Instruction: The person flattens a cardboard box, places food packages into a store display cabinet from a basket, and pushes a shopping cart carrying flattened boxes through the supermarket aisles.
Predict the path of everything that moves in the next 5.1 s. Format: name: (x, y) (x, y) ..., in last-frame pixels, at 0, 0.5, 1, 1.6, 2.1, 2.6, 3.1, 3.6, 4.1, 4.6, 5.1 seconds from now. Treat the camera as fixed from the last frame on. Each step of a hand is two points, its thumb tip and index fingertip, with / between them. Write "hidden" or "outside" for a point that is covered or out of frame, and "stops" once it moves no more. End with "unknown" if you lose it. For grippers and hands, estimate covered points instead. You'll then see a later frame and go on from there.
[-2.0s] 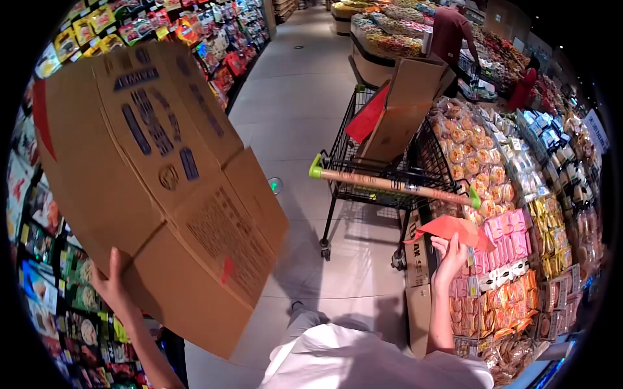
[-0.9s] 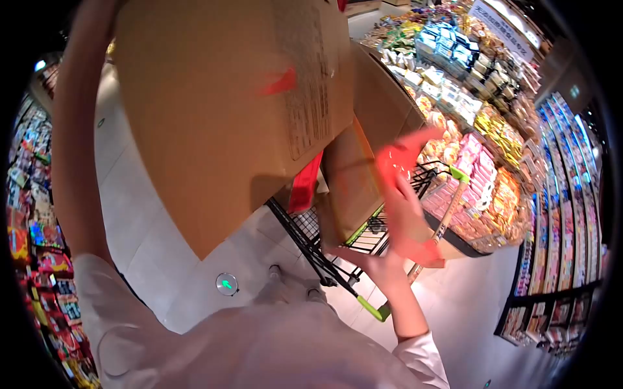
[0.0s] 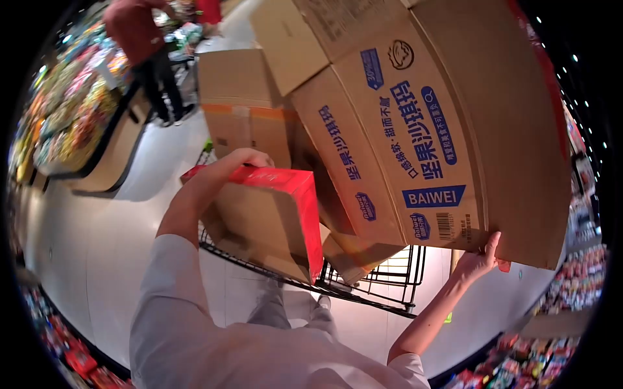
flattened BAIWEI cardboard box: (419, 131) (321, 131) (260, 130) (352, 163) (386, 183) stops
strip of red tape: (502, 265) (421, 238) hidden hidden hidden hidden hidden hidden hidden hidden hidden
red-sided cardboard tray: (268, 216) (256, 241) (271, 237) stops
left hand: (271, 171)/(274, 170) (267, 216)/(274, 213) (261, 187)/(271, 177) (362, 208)/(364, 207) (459, 261)/(453, 269) (509, 217)/(509, 216) (526, 162)/(527, 158) (518, 116)/(518, 113) (494, 86)/(494, 87) (457, 46)/(456, 46) (436, 43)/(435, 42)
right hand: (494, 234)/(497, 225) (401, 218)/(412, 212) (363, 260)/(366, 261) (398, 304)/(393, 300) (541, 303)/(549, 293) (573, 213)/(575, 207) (550, 151)/(545, 143) (515, 112)/(510, 111) (490, 93)/(487, 95) (453, 45)/(453, 46) (432, 39)/(433, 43)

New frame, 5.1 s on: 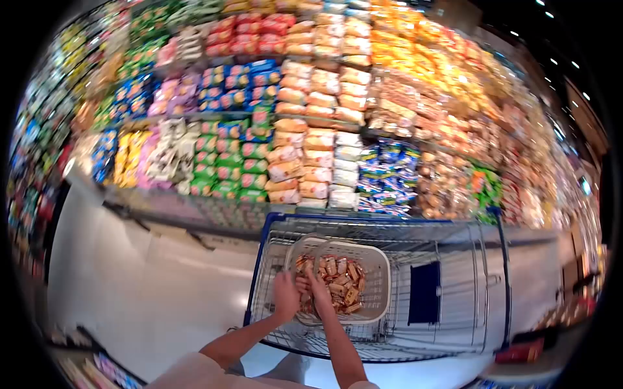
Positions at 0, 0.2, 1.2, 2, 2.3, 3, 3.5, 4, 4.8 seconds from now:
beige shopping basket of snacks: (337, 282) (332, 282) (93, 254) (51, 222) (51, 189) (69, 134) (93, 100) (126, 74) (175, 42)
left hand: (294, 282)/(289, 275) (348, 294)/(345, 287) (72, 307)/(73, 304) (56, 278)/(58, 280) (45, 212)/(46, 213) (59, 173)/(60, 175) (84, 116)/(84, 117) (108, 99)/(107, 100) (145, 67)/(144, 68)
right hand: (312, 269)/(303, 275) (346, 273)/(333, 277) (44, 234)/(43, 242) (36, 209)/(37, 209) (39, 176)/(40, 178) (63, 121)/(63, 121) (89, 89)/(89, 90) (123, 62)/(122, 63) (173, 32)/(172, 32)

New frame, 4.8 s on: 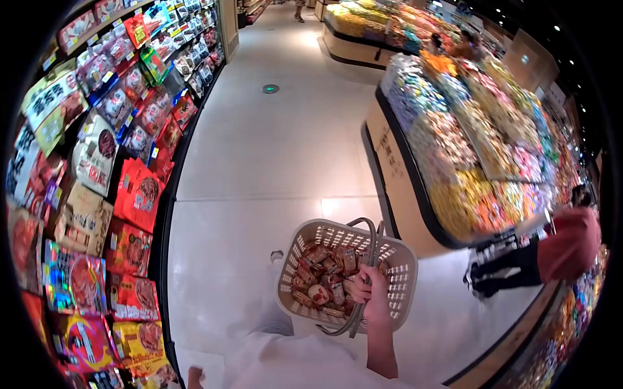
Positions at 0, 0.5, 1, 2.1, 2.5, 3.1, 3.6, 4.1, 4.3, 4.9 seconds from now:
beige shopping basket of snacks: (346, 277) (313, 77) (313, 23) outside outside outside outside outside outside outside
left hand: (209, 359)/(209, 363) (266, 111)/(265, 115) (256, 112)/(254, 113) (271, 35)/(271, 36) (286, 9)/(286, 9) (277, 15)/(276, 16) (294, 1)/(294, 1) (296, 5)/(296, 5) (307, 6)/(307, 6) (340, 4)/(339, 5)
right hand: (366, 265)/(368, 278) (326, 77)/(330, 80) (315, 23)/(318, 24) outside outside outside outside outside outside outside

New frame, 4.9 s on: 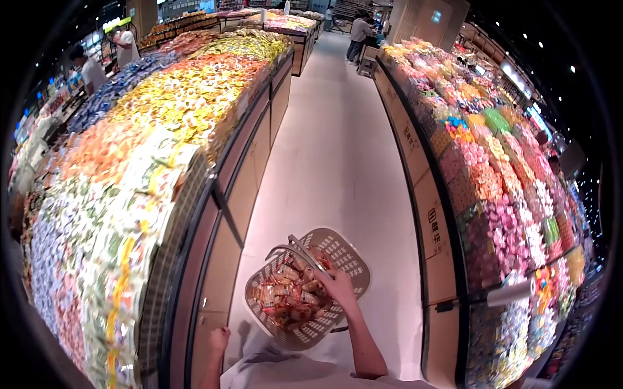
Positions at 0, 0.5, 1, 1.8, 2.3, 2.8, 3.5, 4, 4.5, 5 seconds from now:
beige shopping basket of snacks: (306, 289) (324, 117) (336, 73) (329, 41) (299, 34) (265, 29) (211, 35) (179, 45) (158, 57) (149, 68)
left hand: (227, 329)/(225, 331) (271, 137)/(273, 138) (312, 60)/(312, 61) (311, 47)/(311, 48) (285, 43)/(286, 44) (260, 36)/(260, 37) (216, 39)/(216, 39) (186, 43)/(186, 43) (166, 52)/(166, 52) (157, 61)/(157, 62)
right hand: (317, 270)/(322, 282) (347, 109)/(345, 117) (346, 69)/(345, 71) (332, 40)/(332, 41) (302, 31)/(304, 31) (265, 28)/(267, 28) (210, 33)/(209, 33) (178, 45)/(177, 45) (157, 56)/(155, 58) (149, 67)/(148, 68)

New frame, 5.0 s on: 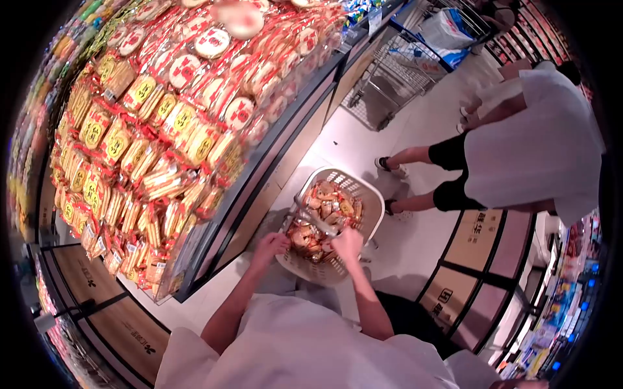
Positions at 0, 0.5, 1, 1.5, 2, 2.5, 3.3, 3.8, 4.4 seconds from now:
beige shopping basket of snacks: (329, 224) (303, 224) (296, 220) (308, 222) (308, 225) (300, 225) (295, 226) (276, 251) (278, 249)
wooden cabinet door: (297, 156) (297, 156) (297, 143) (340, 166) (306, 156) (300, 143) hidden hidden hidden
red and yellow rice cracker packet: hidden hidden hidden hidden hidden hidden hidden (170, 216) (161, 230)
left hand: (282, 236)/(285, 238) (302, 232)/(303, 239) (288, 235)/(286, 243) (296, 233)/(294, 240) (296, 238)/(294, 245) (297, 237)/(295, 245) (306, 236)/(302, 230) (247, 258)/(245, 255) (155, 242)/(140, 241)
right hand: (331, 237)/(338, 232) (321, 189)/(320, 196) (284, 168)/(284, 172) (359, 180)/(359, 185) (314, 180)/(314, 186) (286, 169)/(284, 173) (302, 226)/(295, 238) (279, 247)/(285, 252) (285, 245)/(288, 250)

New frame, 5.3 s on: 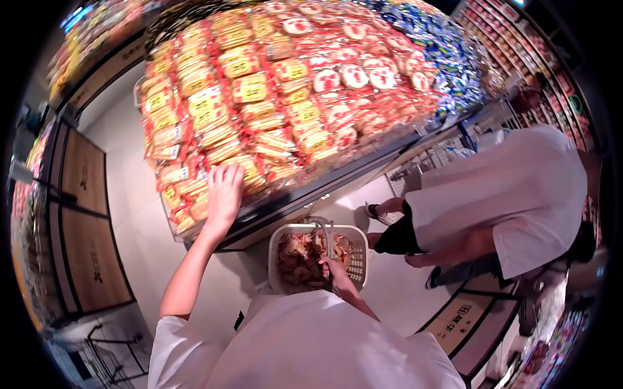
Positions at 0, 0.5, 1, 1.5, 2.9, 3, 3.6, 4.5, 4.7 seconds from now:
beige shopping basket of snacks: (318, 259) (325, 257) (349, 246) (413, 209) (455, 167) (457, 166) (460, 165) (467, 179) (468, 181)
wooden cabinet door: (390, 163) (390, 163) (390, 163) (390, 163) (390, 163) (390, 163) (390, 163) (387, 183) (390, 195)
blue-handled shopping cart with white bags: (443, 160) (443, 160) (443, 160) (443, 160) (493, 143) (492, 142) (482, 156) stops
red and yellow rice cracker packet: (241, 172) (245, 168) (258, 165) hidden hidden hidden hidden hidden hidden
left hand: (240, 183)/(241, 167) (252, 184)/(246, 181) (326, 220)/(329, 216) (418, 200)/(421, 208) (455, 169)/(456, 170) (456, 168)/(458, 169) (459, 165)/(460, 169) (439, 172)/(437, 174) (445, 189)/(442, 190)
right hand: (322, 257)/(323, 263) (327, 254)/(328, 260) (365, 232)/(358, 238) (420, 205)/(418, 205) (487, 145)/(491, 151) (490, 143)/(493, 149) (461, 165)/(458, 167) (472, 183)/(473, 185) (471, 185)/(472, 187)

